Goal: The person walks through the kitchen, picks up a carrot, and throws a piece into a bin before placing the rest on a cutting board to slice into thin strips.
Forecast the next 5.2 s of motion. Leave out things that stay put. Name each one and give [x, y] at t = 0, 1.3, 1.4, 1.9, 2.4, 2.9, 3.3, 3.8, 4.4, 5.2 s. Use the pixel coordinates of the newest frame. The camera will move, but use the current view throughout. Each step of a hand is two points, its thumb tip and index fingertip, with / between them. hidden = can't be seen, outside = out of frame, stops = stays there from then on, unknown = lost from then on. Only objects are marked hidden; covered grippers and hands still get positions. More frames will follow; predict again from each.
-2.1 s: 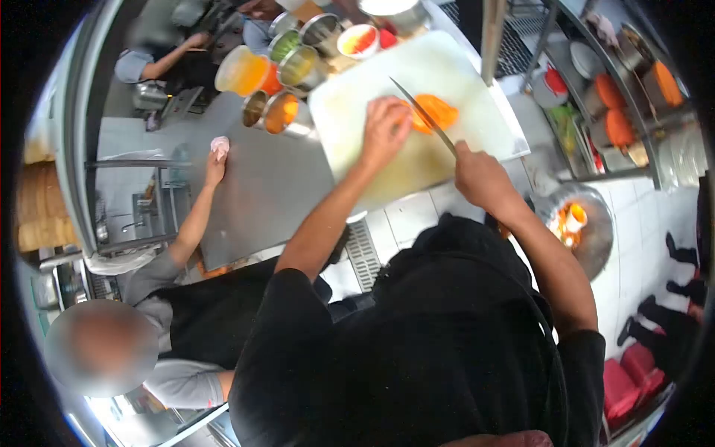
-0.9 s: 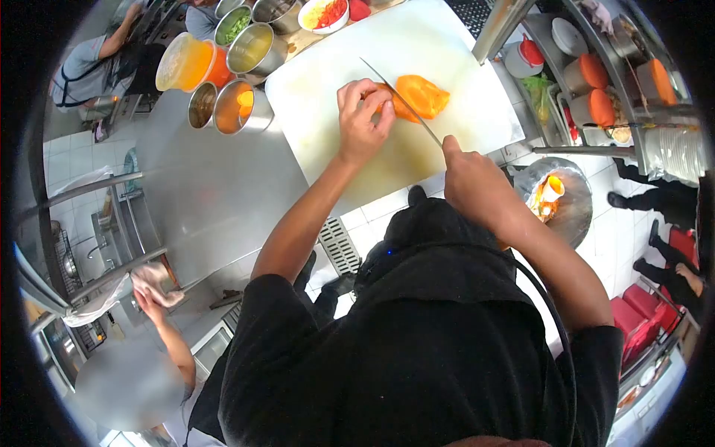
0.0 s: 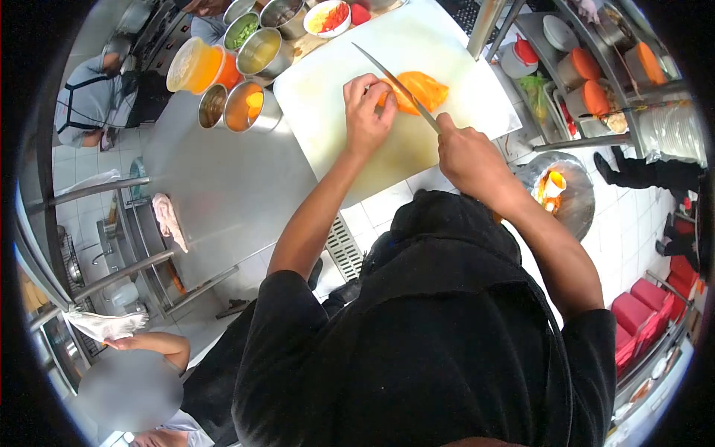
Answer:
chef's knife with orange handle: [430, 120] [428, 106] [426, 109] [419, 112] [417, 113] [419, 110] [415, 111] [413, 112] [413, 111] [414, 118]
right hand: [451, 147]/[447, 133] [441, 130]/[443, 123] [444, 133]/[442, 121] [438, 136]/[437, 126] [428, 134]/[428, 123] [438, 132]/[434, 120] [433, 133]/[430, 120] [426, 133]/[426, 122] [429, 129]/[427, 118] [421, 125]/[423, 119]

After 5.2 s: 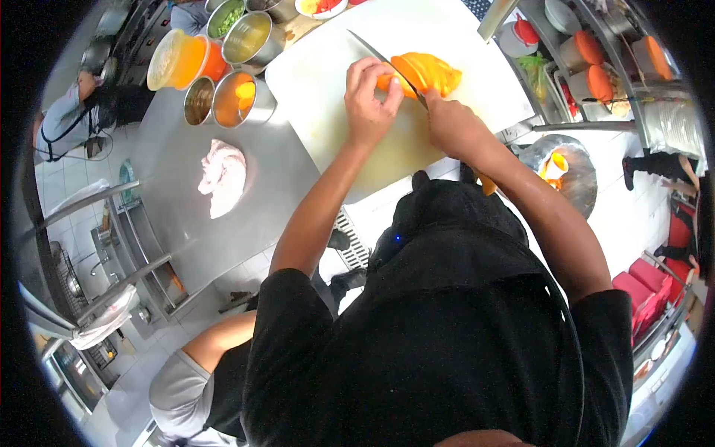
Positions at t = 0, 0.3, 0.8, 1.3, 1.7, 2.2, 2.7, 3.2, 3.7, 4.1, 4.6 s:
chef's knife with orange handle: [426, 105] [435, 98] [430, 103] [427, 103] [423, 101] [421, 99] [424, 95] [421, 98] [413, 96] [416, 100] [425, 94]
left hand: [392, 77]/[389, 68] [388, 77]/[387, 70] [388, 79]/[382, 73] [387, 78]/[382, 71] [386, 81]/[381, 73] [388, 78]/[382, 70] [382, 77]/[377, 73] stops

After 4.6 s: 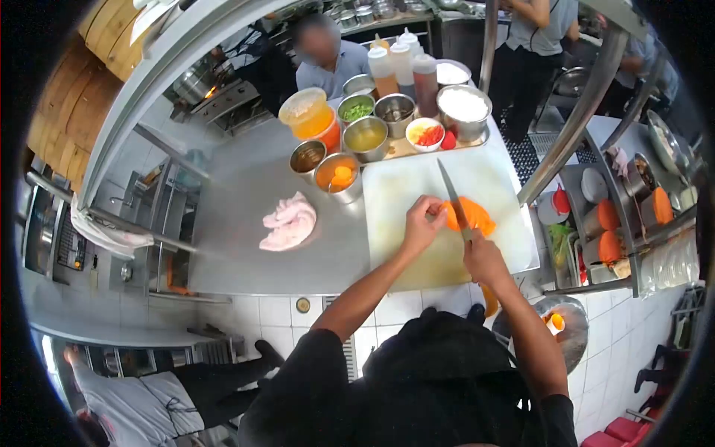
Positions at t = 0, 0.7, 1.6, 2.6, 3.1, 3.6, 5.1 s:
right hand: [466, 238]/[472, 236] [469, 247]/[473, 244] [463, 246]/[465, 240] [469, 244]/[474, 244] [465, 253]/[467, 244] [462, 244]/[465, 241] [459, 250]/[461, 243]

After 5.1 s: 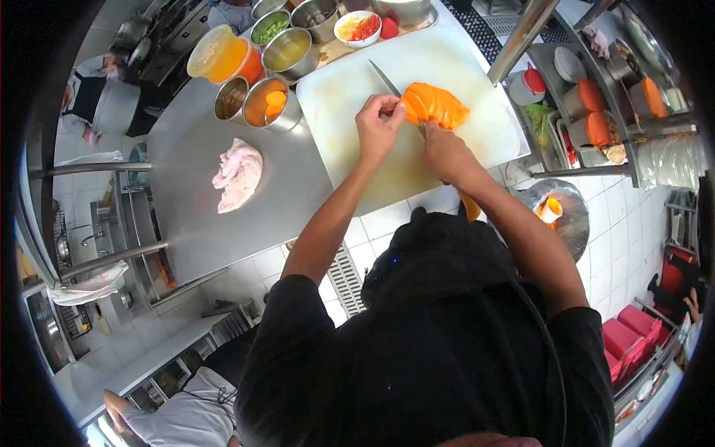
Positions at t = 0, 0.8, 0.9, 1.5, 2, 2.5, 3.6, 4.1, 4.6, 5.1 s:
right hand: [431, 148]/[432, 139] [442, 143]/[443, 139] [443, 144]/[443, 137] [437, 145]/[437, 135] [435, 142]/[437, 139] [443, 143]/[444, 139] [427, 144]/[428, 136] [432, 130]/[439, 131] [433, 135]/[435, 133] [423, 139]/[422, 131]

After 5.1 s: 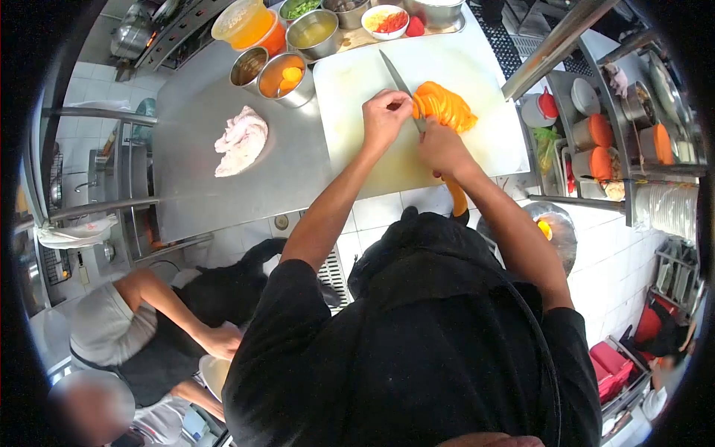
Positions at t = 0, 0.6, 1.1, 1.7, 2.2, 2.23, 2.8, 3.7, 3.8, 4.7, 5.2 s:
chef's knife with orange handle: [422, 126] [440, 117] [440, 118] [448, 123] [445, 122] [443, 121] [447, 124] [443, 121] [443, 121] [435, 119] [434, 119]
left hand: [408, 99]/[408, 99] [409, 106]/[408, 104] [405, 108]/[407, 106] [407, 115]/[408, 106] stops
right hand: [428, 137]/[428, 130] [440, 129]/[441, 127] [435, 140]/[427, 116] [453, 137]/[437, 126] [442, 133]/[443, 137] [442, 133]/[443, 137] [447, 138]/[447, 138] [444, 135]/[447, 135] [444, 136]/[446, 137] [435, 132]/[439, 131] [434, 131]/[437, 127]

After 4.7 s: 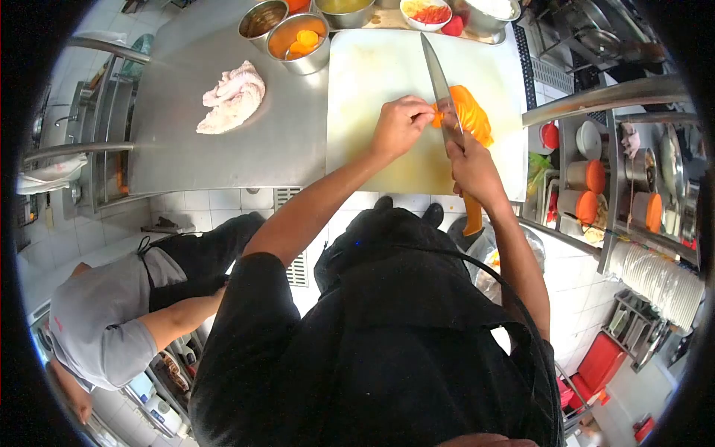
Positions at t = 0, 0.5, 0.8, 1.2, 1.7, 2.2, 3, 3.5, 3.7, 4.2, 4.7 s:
chef's knife with orange handle: [452, 129] [450, 128] [448, 128] [443, 132] [511, 146] [510, 188] [495, 201] [503, 209] [506, 208] [501, 187] [503, 165]
peeled carrot piece: [465, 115] [465, 115] [465, 115] [465, 115] [469, 117] [475, 125] [477, 131] [473, 136] stops
left hand: [429, 115]/[431, 111] [429, 115]/[431, 110] [429, 115]/[431, 110] [435, 120]/[435, 113] [463, 134]/[464, 96] [471, 153]/[485, 105] [480, 152]/[492, 121] [481, 156]/[489, 127] [479, 152]/[488, 130] [474, 144]/[481, 132] [473, 145]/[479, 132]
right hand: [450, 142]/[452, 142] [448, 141]/[450, 136] [446, 139]/[450, 142] [443, 137]/[447, 138] [507, 160]/[504, 161] [508, 205]/[511, 207] [491, 226]/[496, 224] [497, 233]/[509, 218] [502, 233]/[515, 215] [499, 206]/[508, 196] [500, 179]/[505, 179]

